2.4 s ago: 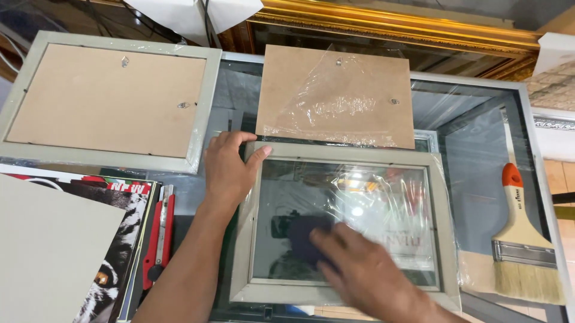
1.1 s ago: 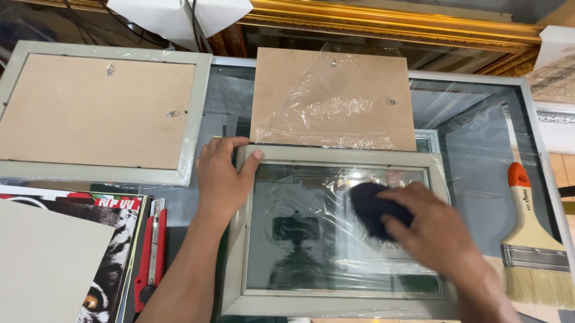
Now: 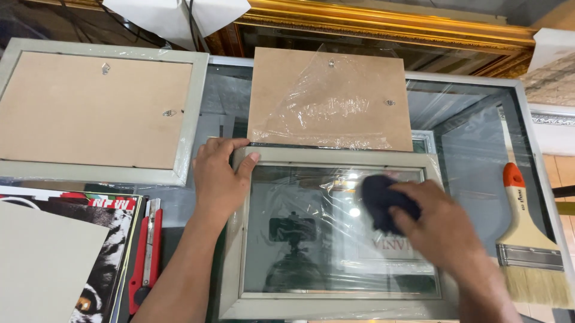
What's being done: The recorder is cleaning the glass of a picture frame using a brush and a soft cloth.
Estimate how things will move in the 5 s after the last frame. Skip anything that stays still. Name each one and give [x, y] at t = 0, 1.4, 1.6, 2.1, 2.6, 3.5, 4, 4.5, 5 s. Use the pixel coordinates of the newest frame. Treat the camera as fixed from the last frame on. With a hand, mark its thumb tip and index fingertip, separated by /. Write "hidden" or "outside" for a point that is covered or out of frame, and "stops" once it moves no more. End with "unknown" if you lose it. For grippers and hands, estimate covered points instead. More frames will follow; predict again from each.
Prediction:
dark navy cleaning cloth: [388, 204] [347, 249] [385, 230] [348, 235] [306, 246] [339, 207] [386, 193] [377, 195] [350, 210]
right hand: [398, 213]/[394, 189] [370, 266]/[356, 244] [399, 240]/[389, 220] [369, 245]/[354, 225] [331, 266]/[308, 236] [355, 234]/[345, 209] [400, 213]/[396, 186] [394, 214]/[388, 187] [373, 230]/[361, 202]

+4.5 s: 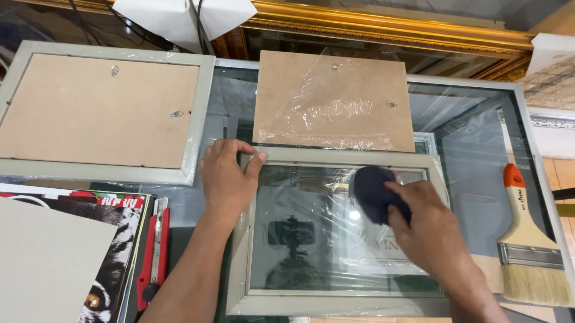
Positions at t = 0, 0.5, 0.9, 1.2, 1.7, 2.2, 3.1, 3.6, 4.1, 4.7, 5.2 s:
dark navy cleaning cloth: [379, 194] [352, 209] [300, 257] [372, 188] [384, 190] [378, 196] [319, 254] [365, 204] [419, 193] [421, 213] [337, 232]
right hand: [396, 213]/[390, 186] [375, 228]/[363, 201] [333, 273]/[310, 250] [380, 208]/[381, 181] [398, 209]/[395, 182] [395, 212]/[389, 189] [345, 279]/[321, 255] [375, 225]/[368, 198] [436, 207]/[428, 185] [439, 227]/[433, 203] [358, 250]/[343, 223]

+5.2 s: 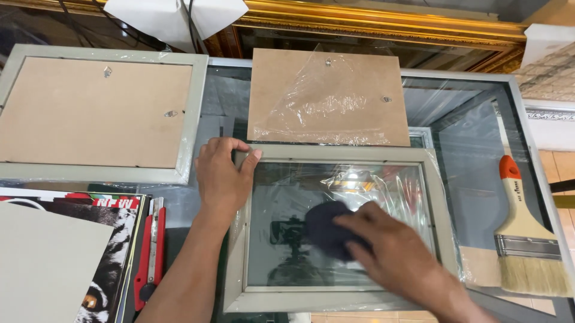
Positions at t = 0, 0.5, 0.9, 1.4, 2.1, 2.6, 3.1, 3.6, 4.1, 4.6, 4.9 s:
dark navy cleaning cloth: [333, 230] [306, 249] [334, 221] [293, 177] [313, 187] [279, 180] [316, 204] [337, 252] [348, 263] [337, 225] [310, 197]
left hand: [256, 154]/[245, 153] [257, 154]/[246, 152] [323, 240]/[343, 207] [281, 183]/[280, 166] [299, 202]/[315, 173] [278, 184]/[268, 166] [307, 211]/[316, 187] [324, 256]/[340, 240] [332, 268]/[355, 249] [326, 236]/[342, 211] [299, 205]/[308, 181]
right hand: [355, 247]/[339, 221] [327, 278]/[308, 245] [344, 242]/[345, 204] [409, 175]/[410, 150] [407, 167]/[406, 148] [410, 164]/[408, 151] [415, 160]/[409, 150] stops

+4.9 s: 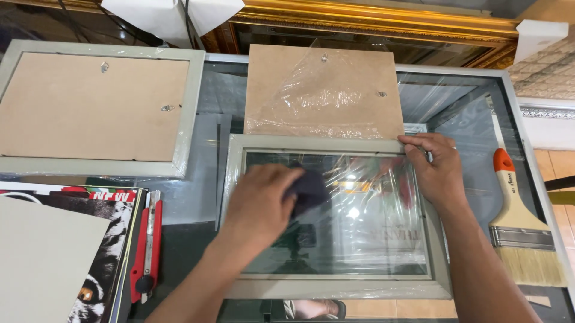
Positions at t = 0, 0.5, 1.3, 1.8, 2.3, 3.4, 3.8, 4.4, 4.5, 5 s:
dark navy cleaning cloth: [304, 188] [340, 246] [292, 183] [333, 236] [347, 265] [299, 181] [298, 183] [309, 195] [275, 165] [292, 179]
left hand: [293, 197]/[302, 173] [321, 251]/[339, 233] [280, 190]/[282, 165] [321, 241]/[334, 220] [331, 270]/[348, 252] [292, 191]/[287, 170] [289, 192]/[289, 169] [297, 203]/[301, 181] [266, 169]/[261, 149] [283, 185]/[279, 164]

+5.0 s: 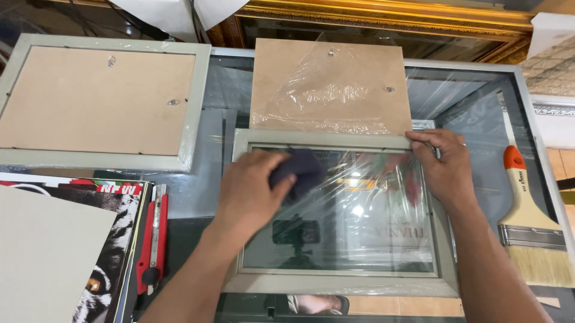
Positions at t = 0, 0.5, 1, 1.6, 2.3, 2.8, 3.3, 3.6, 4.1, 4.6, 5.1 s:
dark navy cleaning cloth: [297, 172] [340, 235] [353, 258] [357, 258] [353, 246] [360, 261] [340, 214] [305, 183] [337, 225] [354, 260] [360, 263]
left hand: [288, 179]/[285, 157] [325, 238]/[333, 216] [332, 252]/[345, 233] [341, 263]/[354, 243] [338, 251]/[348, 231] [345, 266]/[354, 250] [330, 224]/[329, 206] [293, 190]/[287, 174] [326, 230]/[330, 212] [337, 263]/[350, 243] [344, 268]/[357, 249]

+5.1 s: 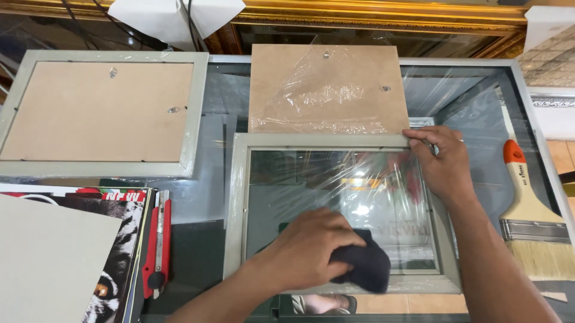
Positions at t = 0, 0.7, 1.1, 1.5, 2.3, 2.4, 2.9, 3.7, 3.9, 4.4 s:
dark navy cleaning cloth: [361, 263] [345, 231] [320, 225] [343, 196] [312, 251] [330, 234] [309, 247] [375, 193] [376, 194] [400, 187]
left hand: [345, 268]/[358, 248] [347, 245]/[343, 175] [250, 147]/[244, 132] [251, 145]/[242, 131] [251, 154]/[246, 134] [251, 154]/[246, 133] [259, 152]/[245, 137] stops
right hand: [415, 145]/[407, 135] [404, 161]/[404, 138] [330, 240]/[311, 222] [353, 223]/[349, 182] [335, 277]/[306, 256] [358, 249]/[326, 232] [332, 277]/[299, 258] [392, 212]/[373, 186] [376, 216]/[382, 183] [414, 203]/[407, 173]

